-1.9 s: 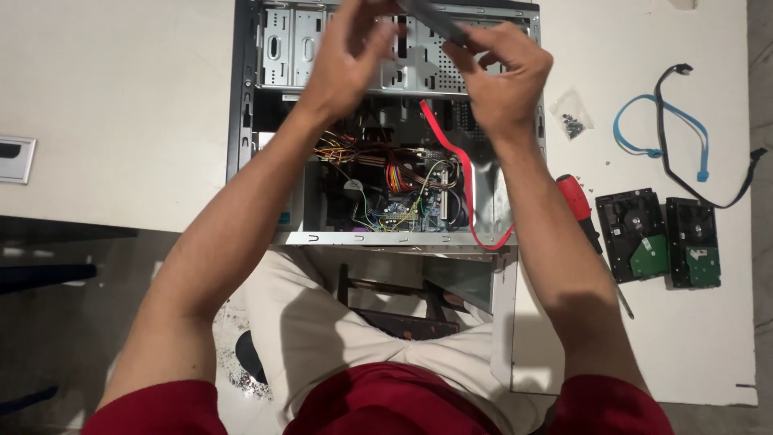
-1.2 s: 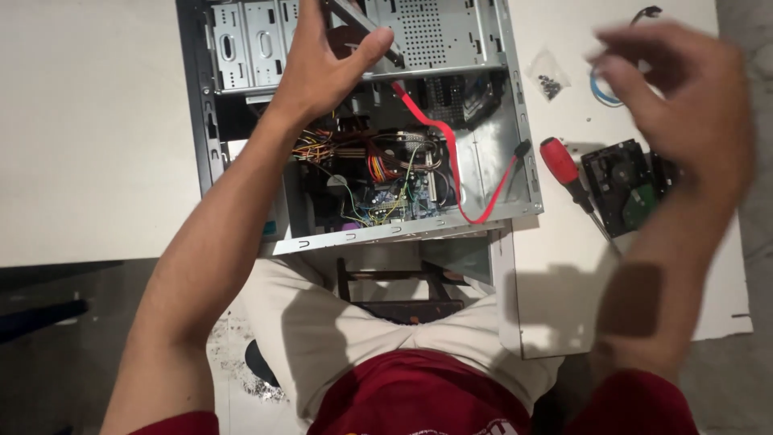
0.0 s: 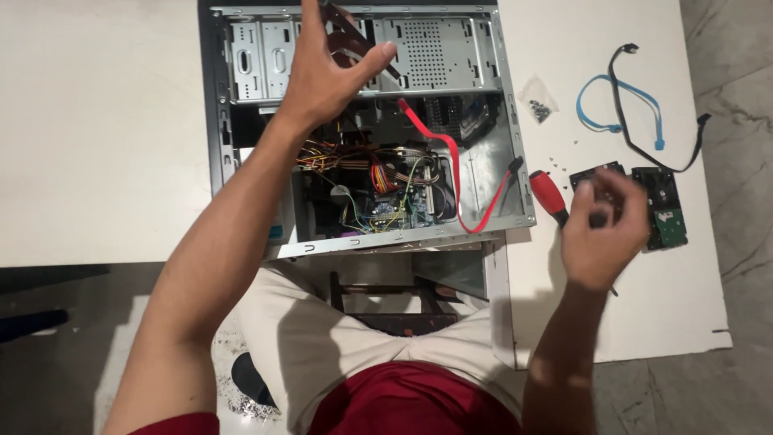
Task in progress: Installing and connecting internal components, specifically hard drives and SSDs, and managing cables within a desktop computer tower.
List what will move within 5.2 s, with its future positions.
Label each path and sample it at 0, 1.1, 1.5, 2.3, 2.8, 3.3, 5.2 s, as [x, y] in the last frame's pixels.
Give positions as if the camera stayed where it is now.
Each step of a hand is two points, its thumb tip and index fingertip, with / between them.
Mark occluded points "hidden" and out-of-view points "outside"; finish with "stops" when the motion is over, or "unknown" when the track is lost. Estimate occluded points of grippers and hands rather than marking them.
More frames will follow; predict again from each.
small black SSD with white label: [360, 41] [664, 62] [656, 85] stops
hard drive with green and white label: [595, 184] [595, 184] [595, 184] [632, 195] [698, 118] [399, 57] hidden
left hand: [392, 50]/outside [412, 90]/[401, 17] [412, 83]/[403, 31] [410, 77]/[406, 38] [391, 44]/[397, 28] [312, 15]/[364, 29] unknown
right hand: [588, 187]/[602, 171] [677, 82]/[681, 71] [673, 103]/[690, 96] [582, 208]/[627, 170] [724, 106]/[645, 66] outside/[373, 5] [552, 239]/[562, 218]

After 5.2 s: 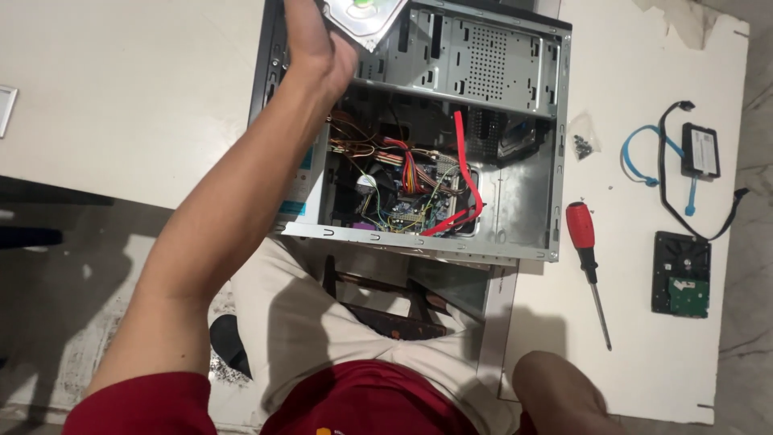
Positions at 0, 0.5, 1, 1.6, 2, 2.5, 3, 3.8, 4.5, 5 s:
hard drive with green and white label: hidden [378, 11] [399, 148] [434, 170] [450, 150] [416, 123] [399, 136] [407, 128] [414, 118] [431, 121]
right hand: [573, 281]/[587, 262] [522, 334]/[599, 251] [429, 197]/[416, 138] [447, 193]/[455, 177] [457, 147]/[472, 174] [413, 140]/[422, 118] [385, 145]/[406, 135] [407, 137]/[425, 148] [434, 135]/[425, 123] [453, 136]/[448, 126]

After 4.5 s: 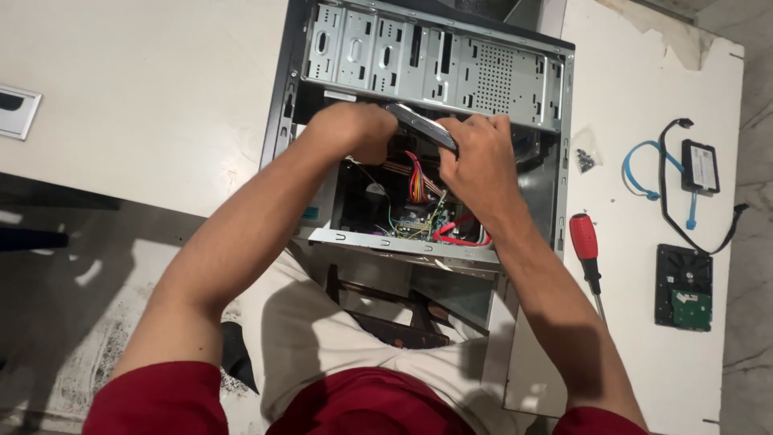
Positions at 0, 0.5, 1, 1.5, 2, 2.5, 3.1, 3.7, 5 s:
hard drive with green and white label: [425, 128] [444, 131] [452, 133] [453, 134] [452, 133] [439, 134] [420, 133] [406, 129] [411, 131]
bundle of multicolored power wires: [377, 161] [378, 160] [380, 160] [378, 159] [379, 160] [359, 139] [368, 153] stops
left hand: [372, 150]/[372, 150] [381, 151]/[381, 122] [391, 155]/[384, 148] [393, 146]/[386, 137] [391, 145]/[387, 132] [406, 186]/[402, 165] [397, 212]/[393, 185] [397, 222]/[399, 196] [388, 221]/[386, 211]
right hand: [446, 143]/[438, 131] [465, 145]/[460, 135] [471, 142]/[465, 139] [477, 139]/[464, 133] [471, 143]/[466, 132] [459, 142]/[450, 132] [416, 136]/[419, 140] [397, 115]/[406, 143] [411, 139]/[418, 138]

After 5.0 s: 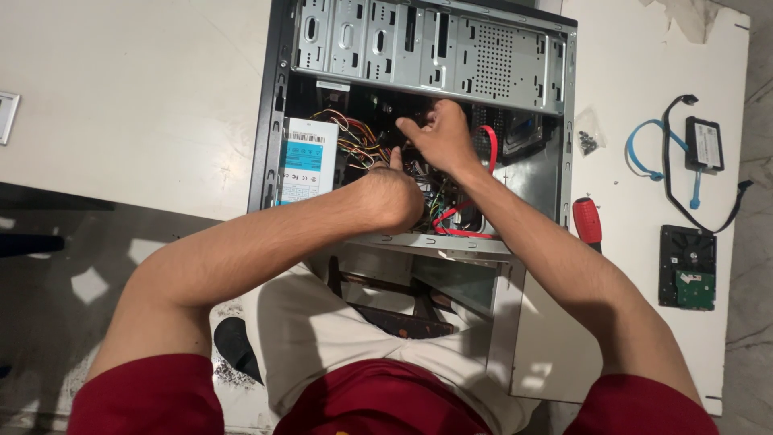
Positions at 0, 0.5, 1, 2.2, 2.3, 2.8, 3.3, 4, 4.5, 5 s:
hard drive with green and white label: [408, 118] [408, 117] [416, 120] [522, 148] [523, 141] [497, 63] [548, 78] [560, 153] [502, 185] [457, 144]
bundle of multicolored power wires: [360, 143] [359, 142] [357, 136] [385, 159] [383, 167] [383, 167] [383, 167] [356, 126] [372, 158] [390, 162]
left hand: [388, 213]/[385, 203] [399, 206]/[389, 202] [402, 201]/[396, 198] [445, 101]/[450, 113] [464, 66]/[471, 111] [474, 89]/[476, 73] [490, 156]/[537, 84] [446, 165]/[432, 122] [418, 157]/[411, 143] [396, 179]/[385, 163]
right hand: [409, 127]/[416, 126] [402, 133]/[424, 134] [425, 130]/[433, 127] [583, 127]/[555, 133] [585, 116]/[550, 120] [550, 42]/[544, 47] [518, 105]/[518, 60] [556, 201]/[548, 151] [531, 218]/[506, 171] [467, 173]/[445, 129]

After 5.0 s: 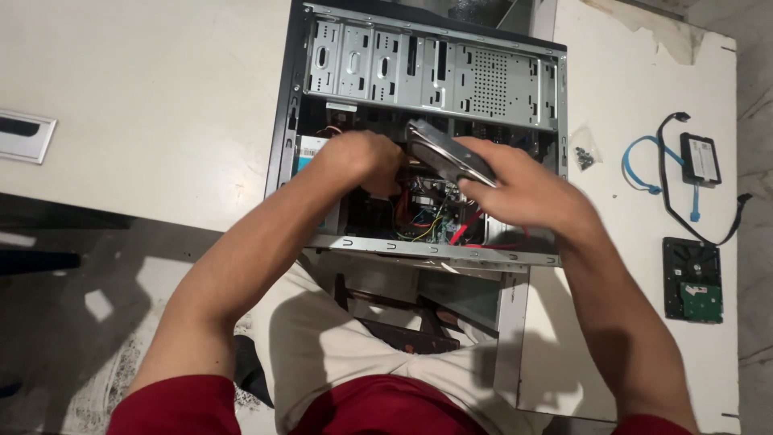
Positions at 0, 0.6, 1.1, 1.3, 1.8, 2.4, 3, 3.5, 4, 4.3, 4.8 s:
hard drive with green and white label: [453, 157] [395, 136] [393, 129] [393, 129] [396, 127] [406, 132] [393, 124] [391, 128] [400, 125] [394, 121] [393, 126]
bundle of multicolored power wires: [393, 176] [343, 140] [346, 141] [347, 142] [347, 138] [346, 137] [339, 133] [375, 191] [384, 181] stops
left hand: [398, 193]/[388, 178] [390, 206]/[381, 193] [391, 214]/[379, 188] [406, 226]/[379, 190] [400, 216]/[387, 170] [397, 198]/[394, 151] [391, 180]/[380, 176] [392, 172]/[374, 166] [396, 160]/[377, 160] [383, 136]/[363, 136] [379, 148]/[363, 121]
right hand: [463, 183]/[442, 144] [398, 158]/[390, 128] [390, 146]/[397, 148] [392, 147]/[396, 148] [391, 143]/[400, 151] [401, 152]/[407, 158] [386, 149]/[394, 153] [386, 165]/[394, 141] [390, 156]/[404, 158] [383, 148]/[394, 152] [377, 144]/[392, 144]

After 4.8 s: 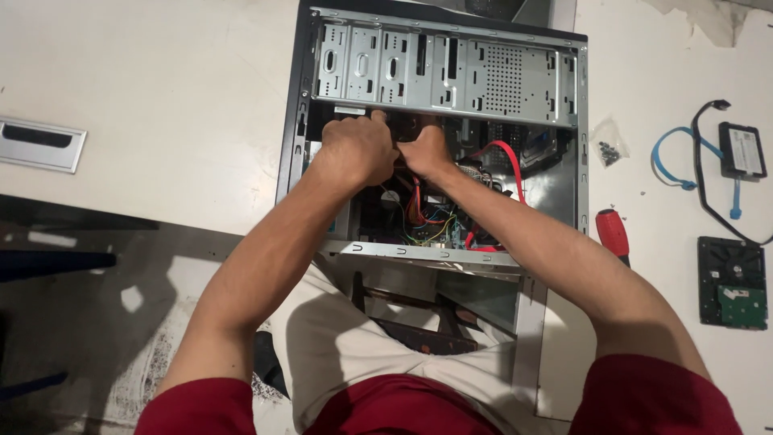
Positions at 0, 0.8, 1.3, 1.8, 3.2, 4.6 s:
bundle of multicolored power wires: [389, 180] [388, 180] [391, 182] [389, 181] [382, 177] [362, 148]
left hand: [387, 152]/[371, 124] [386, 144]/[364, 153] [385, 143]/[363, 144] [381, 148]/[361, 150] [415, 134]/[384, 145] [414, 185]/[396, 167]

